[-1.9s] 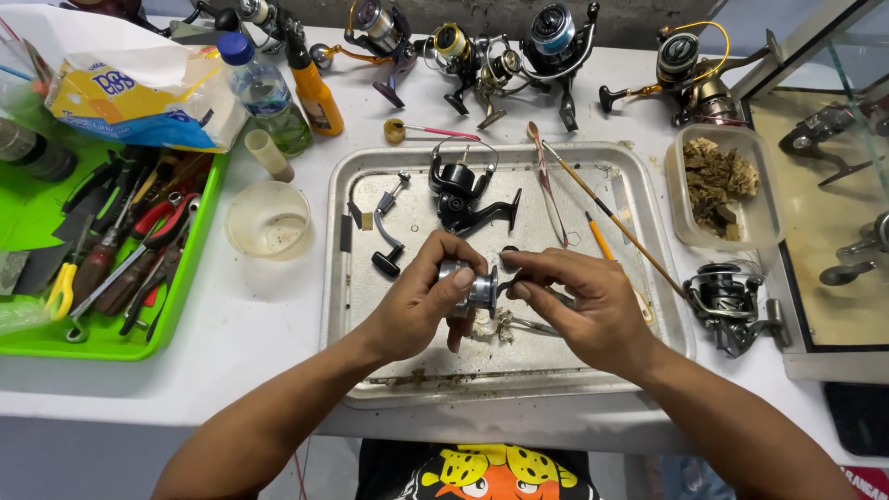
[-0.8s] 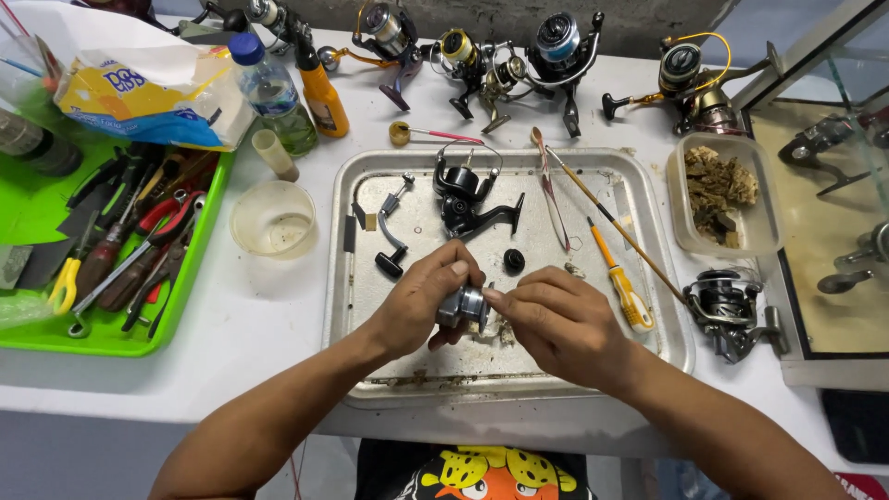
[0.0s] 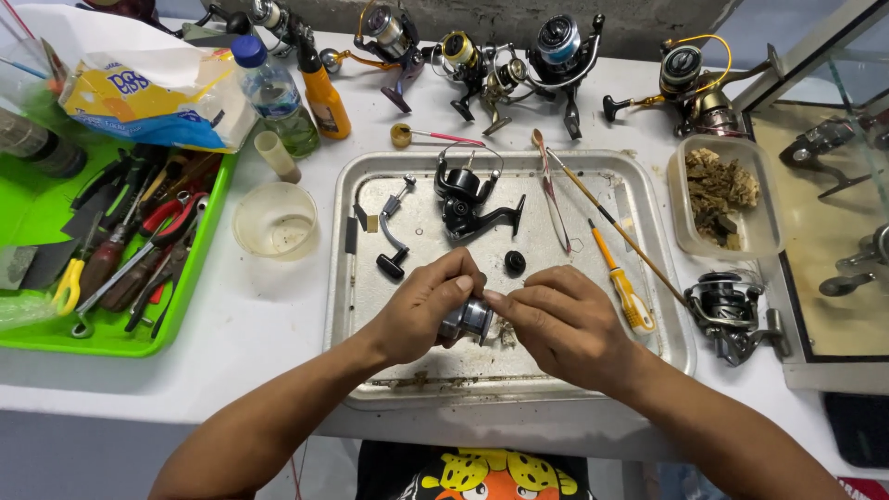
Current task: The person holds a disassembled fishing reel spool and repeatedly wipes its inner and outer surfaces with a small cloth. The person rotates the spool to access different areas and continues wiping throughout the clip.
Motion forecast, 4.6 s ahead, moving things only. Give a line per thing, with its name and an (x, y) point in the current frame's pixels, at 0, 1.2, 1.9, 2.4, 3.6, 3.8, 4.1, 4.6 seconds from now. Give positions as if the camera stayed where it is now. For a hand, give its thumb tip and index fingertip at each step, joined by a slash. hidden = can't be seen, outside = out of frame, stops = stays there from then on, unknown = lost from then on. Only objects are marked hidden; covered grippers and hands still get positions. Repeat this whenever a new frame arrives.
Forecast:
silver fishing reel spool: (469, 318) (472, 311) (473, 307) (474, 316) (464, 299) (460, 302) (468, 303) (494, 310)
left hand: (472, 280)/(486, 296) (463, 284)/(478, 288) (468, 304)/(482, 292) (467, 321)/(476, 303) (446, 329)/(433, 296) (439, 328)/(435, 279) (449, 329)/(448, 263) (490, 336)/(506, 267)
right hand: (506, 306)/(482, 301) (505, 308)/(482, 305) (512, 302)/(488, 301) (512, 306)/(491, 300) (524, 277)/(505, 266) (524, 287)/(509, 277) (522, 307)/(510, 306) (538, 293)/(528, 283)

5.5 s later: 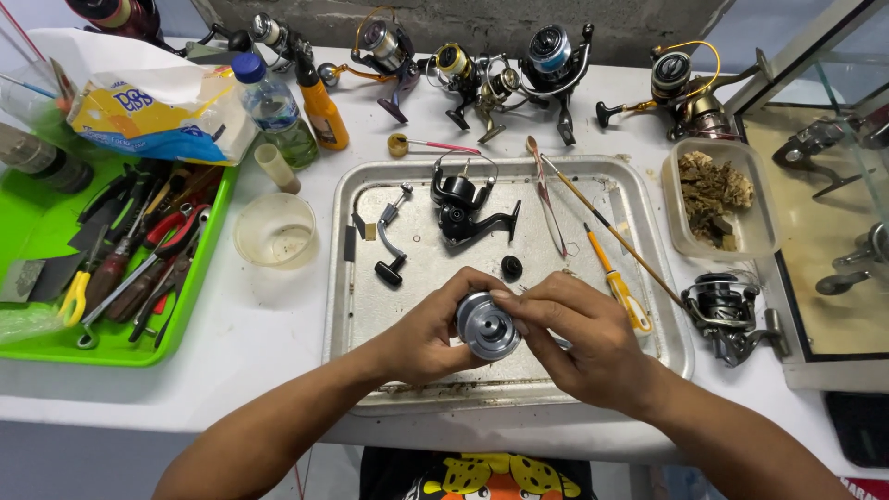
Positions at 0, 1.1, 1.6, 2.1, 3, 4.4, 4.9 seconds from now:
silver fishing reel spool: (488, 326) (481, 332) (484, 348) (486, 361) (477, 338) (477, 349) (484, 362)
small grey wiping cloth: hidden hidden (473, 319) (472, 331) (476, 306) (464, 318) (464, 336)
left hand: (497, 354)/(506, 298) (490, 359)/(504, 304) (489, 375)/(509, 322) (489, 388)/(509, 351) (484, 363)/(499, 319) (477, 371)/(498, 336) (480, 387)/(507, 348)
right hand: (515, 321)/(500, 300) (519, 343)/(494, 306) (506, 366)/(472, 318) (521, 404)/(476, 341) (521, 396)/(479, 314) (520, 408)/(470, 327) (515, 421)/(462, 350)

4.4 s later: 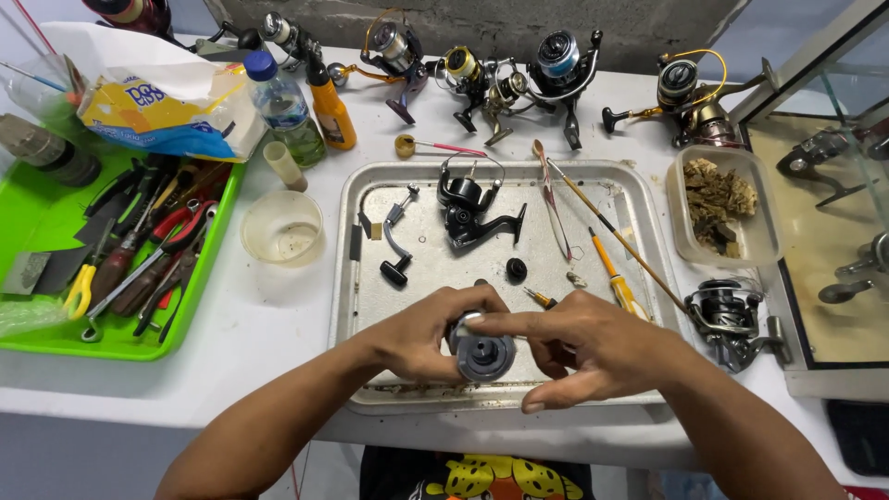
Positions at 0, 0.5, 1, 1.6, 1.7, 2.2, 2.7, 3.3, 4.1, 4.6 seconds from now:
silver fishing reel spool: (482, 349) (488, 362) (481, 346) (475, 318) (466, 309) (477, 330) (476, 334) (474, 363) (476, 375) (471, 339)
small grey wiping cloth: (469, 318) (470, 336) (469, 317) (471, 289) (478, 284) (470, 299) (470, 306) (470, 331) (471, 346) (465, 306)
left hand: (482, 370)/(503, 336) (484, 387)/(511, 349) (483, 369)/(503, 332) (489, 347)/(493, 292) (484, 337)/(484, 280) (488, 360)/(498, 309) (482, 365)/(500, 322) (467, 392)/(495, 358) (463, 400)/(491, 378) (474, 370)/(499, 327)
right hand: (525, 408)/(475, 326) (519, 421)/(467, 349) (525, 411)/(476, 325) (519, 393)/(482, 288) (522, 393)/(487, 285) (525, 399)/(482, 306) (525, 400)/(479, 311) (535, 412)/(483, 338) (534, 427)/(478, 358) (529, 408)/(483, 316)

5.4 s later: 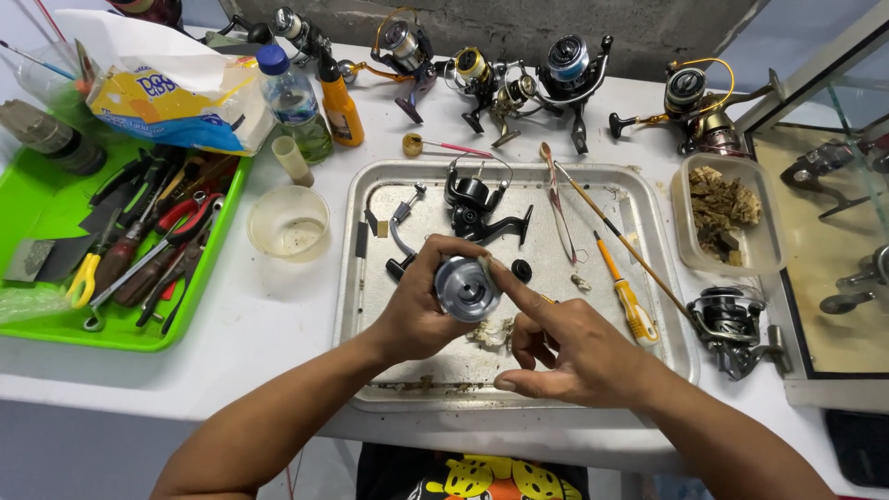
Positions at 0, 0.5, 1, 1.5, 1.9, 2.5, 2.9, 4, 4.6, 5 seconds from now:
silver fishing reel spool: (467, 287) (463, 275) (484, 270) (471, 279) (467, 273) (470, 281) (482, 295) (484, 303) (484, 312) (476, 301)
small grey wiping cloth: (485, 265) (488, 260) (503, 242) (491, 266) (491, 265) (489, 266) (497, 266) hidden hidden hidden
left hand: (488, 312)/(477, 256) (487, 295)/(468, 244) (500, 311)/(486, 236) (499, 307)/(482, 259) (498, 298)/(476, 250) (496, 301)/(475, 259) (500, 303)/(490, 269) (502, 326)/(490, 264) (501, 342)/(486, 259) (498, 329)/(479, 250)
right hand: (499, 382)/(496, 267) (489, 373)/(495, 251) (503, 344)/(514, 236) (493, 371)/(498, 254) (490, 368)/(498, 250) (492, 376)/(496, 255) (519, 314)/(505, 271) (518, 324)/(510, 275) (518, 341)/(501, 281) (510, 342)/(509, 278)

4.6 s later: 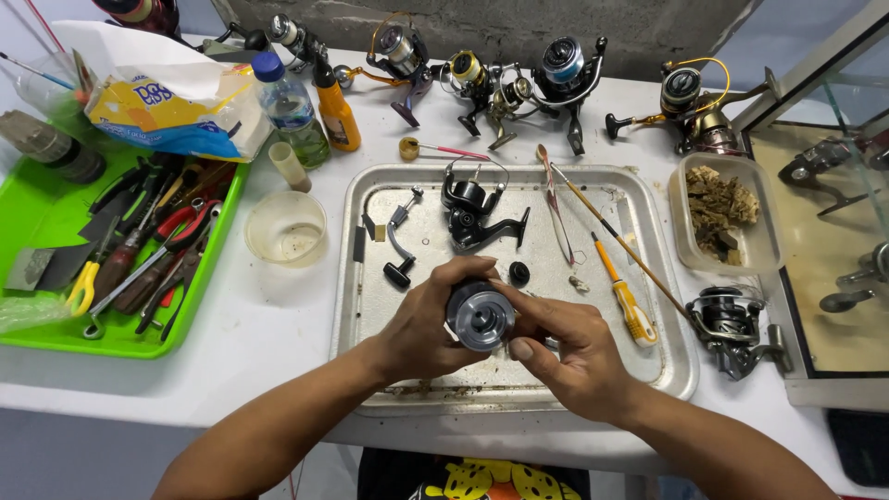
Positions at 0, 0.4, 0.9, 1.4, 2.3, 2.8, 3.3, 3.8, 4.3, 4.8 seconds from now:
silver fishing reel spool: (481, 317) (473, 306) (476, 308) (478, 318) (486, 340) (487, 356) (481, 360) (477, 359) stops
left hand: (499, 346)/(482, 263) (495, 333)/(475, 254) (502, 341)/(482, 257) (495, 347)/(490, 261) (491, 372)/(517, 274) (484, 388)/(526, 275) (471, 391)/(526, 273) (469, 392)/(524, 267) (473, 385)/(523, 259) (471, 380)/(523, 261)
right hand: (515, 345)/(497, 285) (507, 346)/(505, 282) (505, 340)/(502, 278) (512, 331)/(512, 293) (516, 333)/(498, 307) (508, 345)/(489, 324) (512, 343)/(490, 326) (515, 346)/(497, 329) (514, 340)/(493, 320) (501, 346)/(482, 328)

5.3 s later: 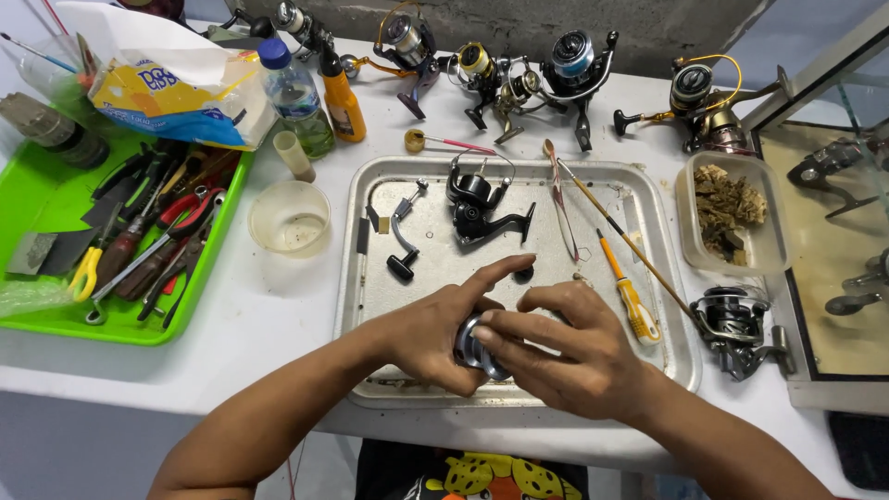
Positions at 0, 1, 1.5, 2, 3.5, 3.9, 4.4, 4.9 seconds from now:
silver fishing reel spool: (479, 347) (484, 345) (475, 316) (489, 306) (489, 335) (489, 341) (485, 343) (481, 345)
small grey wiping cloth: hidden hidden (536, 274) (521, 288) hidden hidden hidden hidden
left hand: (471, 372)/(532, 255) (479, 377)/(527, 258) (486, 358)/(505, 239) (501, 347)/(516, 255) (501, 368)/(524, 260) (485, 363)/(526, 262) (477, 365)/(529, 269) (473, 367)/(527, 274)
right hand: (497, 351)/(480, 333) (513, 331)/(494, 326) (563, 287)/(539, 278) (545, 310)/(529, 288) (513, 331)/(498, 305) (512, 330)/(500, 314) (507, 327)/(493, 324) (500, 336)/(487, 336)

